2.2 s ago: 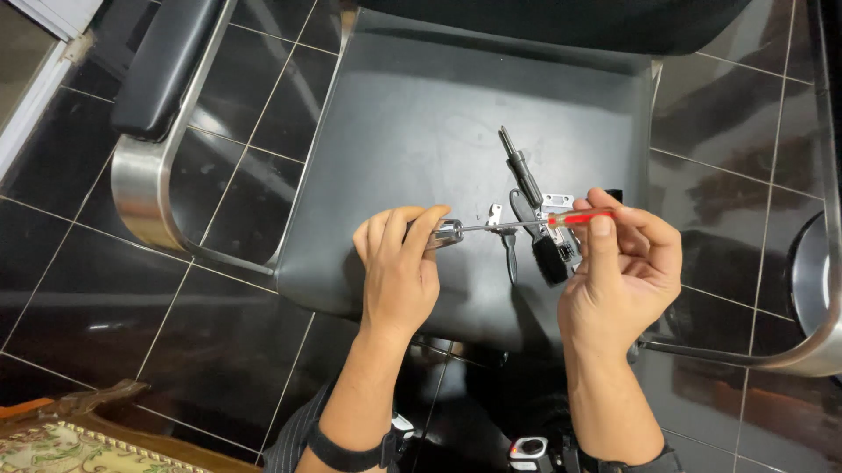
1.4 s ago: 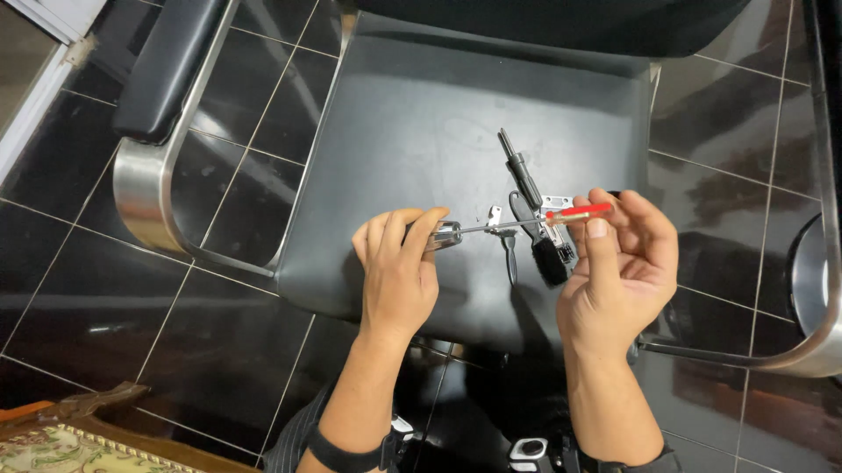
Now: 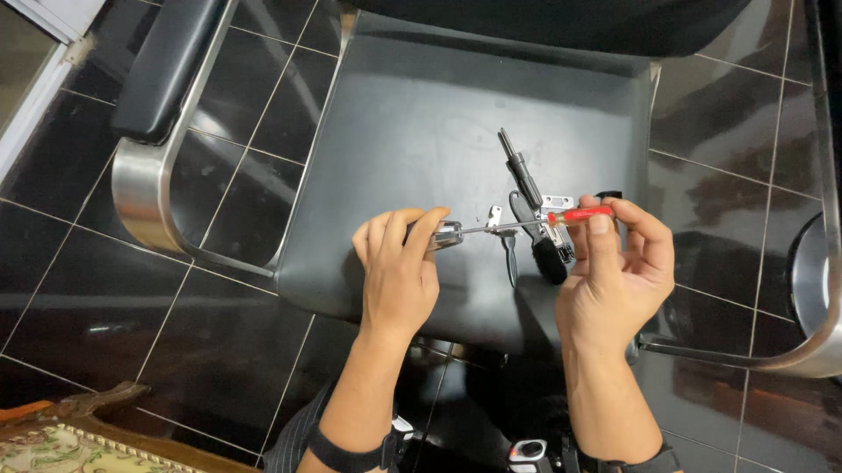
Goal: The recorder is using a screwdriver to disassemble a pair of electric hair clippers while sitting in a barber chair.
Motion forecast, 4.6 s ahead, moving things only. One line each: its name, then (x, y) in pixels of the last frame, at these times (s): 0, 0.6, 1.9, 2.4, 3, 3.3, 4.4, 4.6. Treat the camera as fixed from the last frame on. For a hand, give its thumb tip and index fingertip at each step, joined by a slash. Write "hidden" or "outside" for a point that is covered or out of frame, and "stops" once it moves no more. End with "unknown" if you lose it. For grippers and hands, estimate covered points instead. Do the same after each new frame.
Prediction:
hair clipper body: (430, 236) (433, 237) (443, 239) (413, 222) (382, 225) (386, 227) (404, 249) (404, 249)
red-handled screwdriver: (547, 219) (548, 247) (517, 260) hidden hidden hidden (558, 326) (560, 324)
left hand: (428, 244)/(445, 212) (430, 242)/(446, 212) (432, 252)/(457, 214) (423, 234)/(412, 189) (408, 226)/(370, 184) (412, 227)/(377, 187) (426, 241)/(417, 214) (424, 243)/(417, 216)
right hand: (595, 219)/(616, 207) (587, 218)/(602, 208) (476, 242)/(474, 239) (471, 247)/(474, 246) (515, 230)/(520, 235) (491, 263)/(499, 263) (444, 283)/(430, 251) (452, 268)/(440, 236)

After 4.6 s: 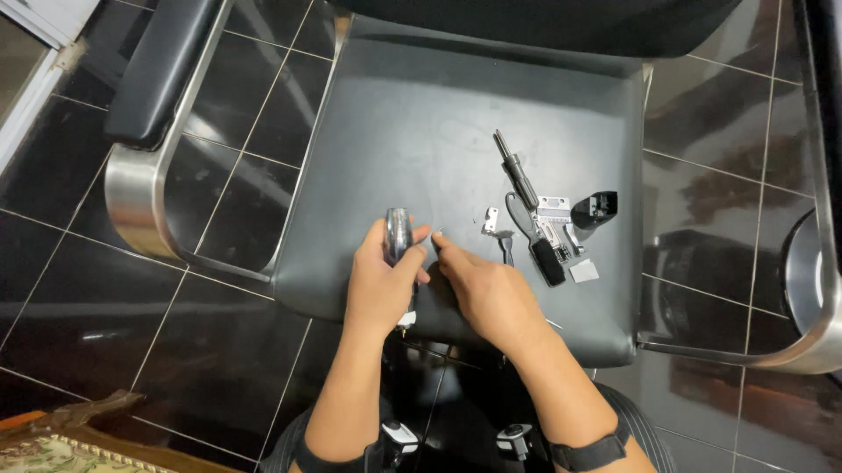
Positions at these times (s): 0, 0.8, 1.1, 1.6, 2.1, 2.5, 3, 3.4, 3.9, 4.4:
hair clipper body: (400, 254) (410, 251) (414, 251) (412, 251) (404, 250) (404, 250) (409, 258) (414, 259) (426, 281) (436, 274)
red-handled screwdriver: (554, 326) (545, 318) (545, 319) hidden hidden hidden hidden hidden (532, 275) (536, 236)
left hand: (419, 248)/(412, 221) (432, 247)/(425, 219) (435, 248)/(430, 220) (432, 246)/(425, 217) (424, 244)/(418, 216) (423, 244)/(418, 216) (426, 247)/(424, 217) (433, 249)/(432, 221) (439, 264)/(449, 242) (472, 280)/(460, 255)
right hand: (447, 272)/(435, 240) (448, 262)/(444, 242) (455, 255)/(454, 240) (465, 252)/(466, 237) (469, 264)/(473, 259) (470, 270)/(473, 262) (468, 273)/(474, 264) (469, 275)/(476, 262) (542, 256)/(552, 237) (559, 222)/(588, 209)

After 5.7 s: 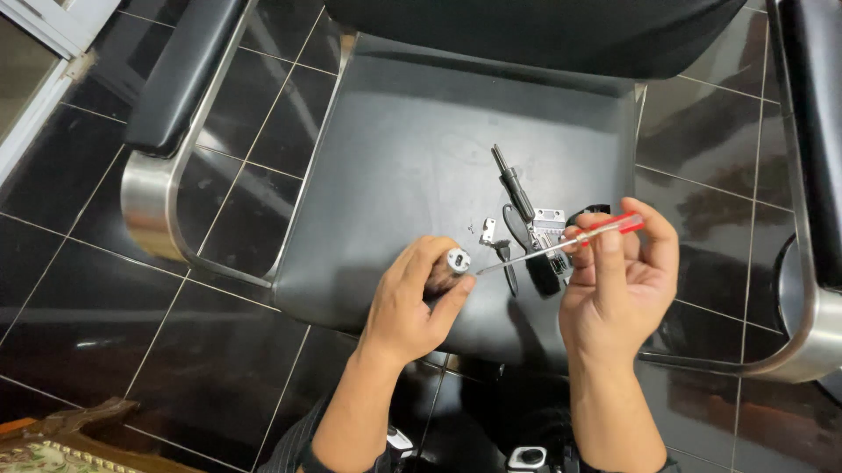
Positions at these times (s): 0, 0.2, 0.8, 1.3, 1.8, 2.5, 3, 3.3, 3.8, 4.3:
red-handled screwdriver: (568, 243) (576, 251) (562, 266) (552, 271) (547, 269) (539, 260) (542, 260) (543, 253) (540, 258) (538, 258)
left hand: (469, 280)/(458, 251) (463, 273)/(457, 244) (458, 264)/(454, 242) (448, 268)/(453, 238) stops
right hand: (605, 231)/(627, 205) (617, 244)/(647, 220) (596, 265)/(639, 244) (583, 275)/(630, 255) (568, 268)/(612, 258) (570, 265)/(600, 237) (569, 261)/(601, 242) (581, 254)/(638, 230) (575, 262)/(613, 259) (586, 257)/(615, 241)

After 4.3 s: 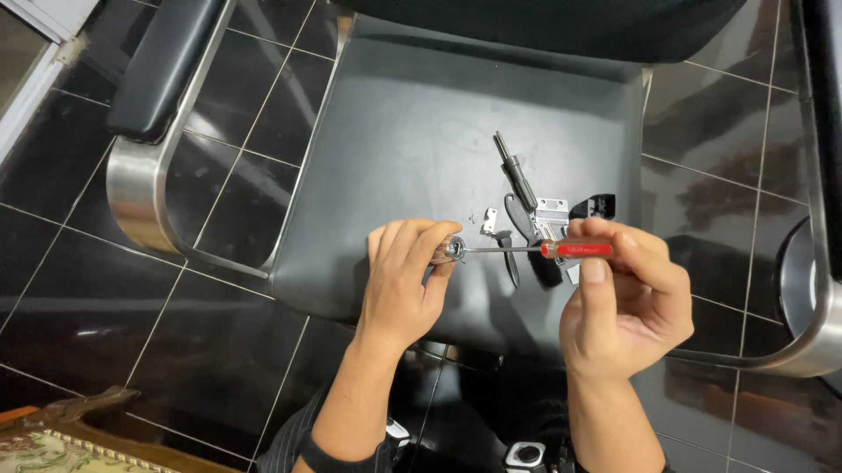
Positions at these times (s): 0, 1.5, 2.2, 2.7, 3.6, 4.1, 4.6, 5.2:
left hand: (450, 259)/(457, 228) (449, 257)/(456, 226) (448, 260)/(455, 226) (450, 259)/(457, 226) (450, 262)/(460, 227) (452, 261)/(459, 227) (472, 266)/(456, 229) (469, 262)/(450, 243)
right hand: (592, 248)/(624, 232) (594, 260)/(628, 241) (588, 248)/(619, 252) (596, 256)/(619, 233) (596, 242)/(627, 238) (595, 253)/(631, 243) (591, 248)/(626, 243) (588, 253)/(620, 252)

